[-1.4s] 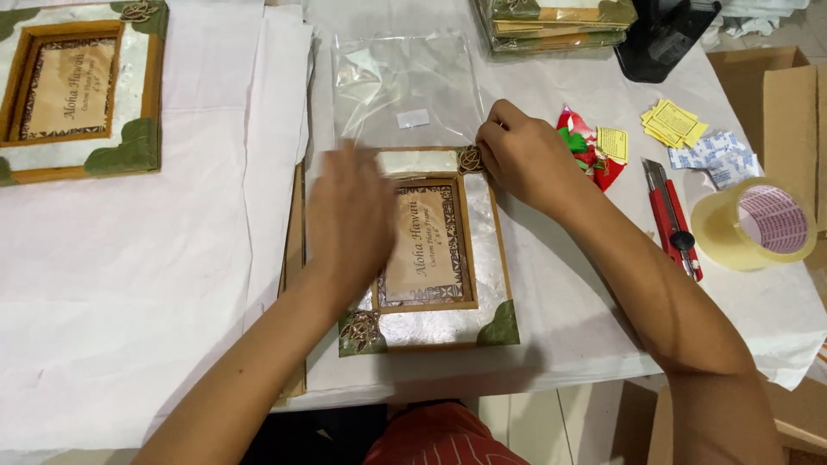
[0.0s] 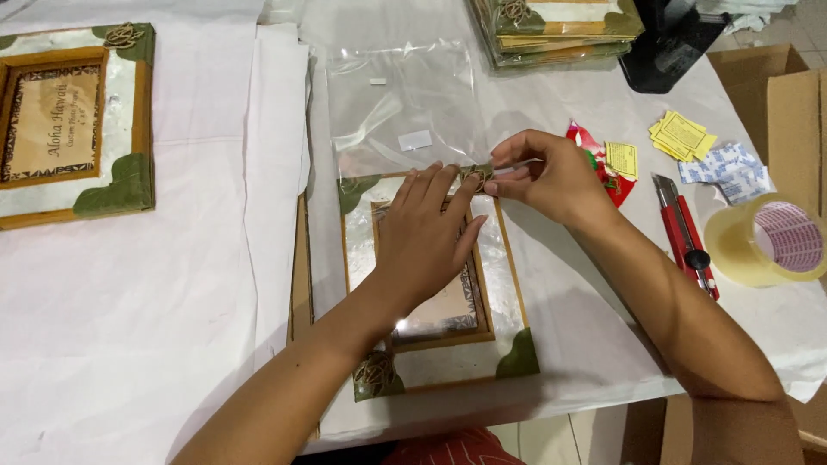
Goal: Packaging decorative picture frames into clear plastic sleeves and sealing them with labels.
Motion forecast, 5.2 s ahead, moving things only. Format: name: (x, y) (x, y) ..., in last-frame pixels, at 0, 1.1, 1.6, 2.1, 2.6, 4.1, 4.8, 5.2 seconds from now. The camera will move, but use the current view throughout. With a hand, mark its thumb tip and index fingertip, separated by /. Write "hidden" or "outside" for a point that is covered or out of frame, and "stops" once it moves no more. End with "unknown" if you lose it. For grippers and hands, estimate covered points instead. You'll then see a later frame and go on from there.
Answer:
white picture frame with green corners: (434, 278) (432, 271) (430, 275) (431, 276) (429, 263) (434, 251) stops
left hand: (482, 216)/(474, 179) (484, 218)/(466, 159) (368, 389)/(337, 209) (375, 412)/(358, 235) (375, 350)/(360, 237) (370, 326)/(360, 240) (380, 357)/(359, 239) (356, 310)/(357, 242)
right hand: (493, 192)/(493, 158) (492, 216)/(494, 168) (513, 375)/(487, 210) (507, 391)/(480, 238) (505, 365)/(476, 242) (514, 348)/(484, 244) (521, 354)/(485, 235) (526, 371)/(490, 227)

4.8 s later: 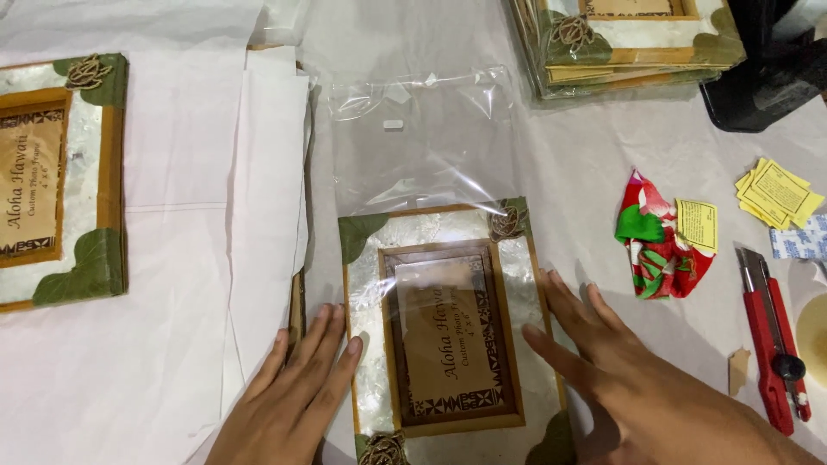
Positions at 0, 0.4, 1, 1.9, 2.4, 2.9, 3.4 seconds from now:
white picture frame with green corners: (455, 338) (452, 335) (453, 329) (448, 326) (459, 341) (512, 329) (499, 339)
clear plastic sleeve: (432, 187) (427, 191) (432, 193) (427, 198) (435, 211) (469, 176) (484, 185)
left hand: outside/(361, 342) (357, 423)/(360, 342) outside/(351, 336) outside/(356, 343) (376, 457)/(357, 339) (388, 320)/(358, 276) (390, 272)/(406, 270)
right hand: (553, 463)/(519, 330) outside/(525, 319) outside/(535, 317) outside/(540, 315) (551, 332)/(553, 249) (583, 258)/(574, 235) (592, 260)/(589, 250)

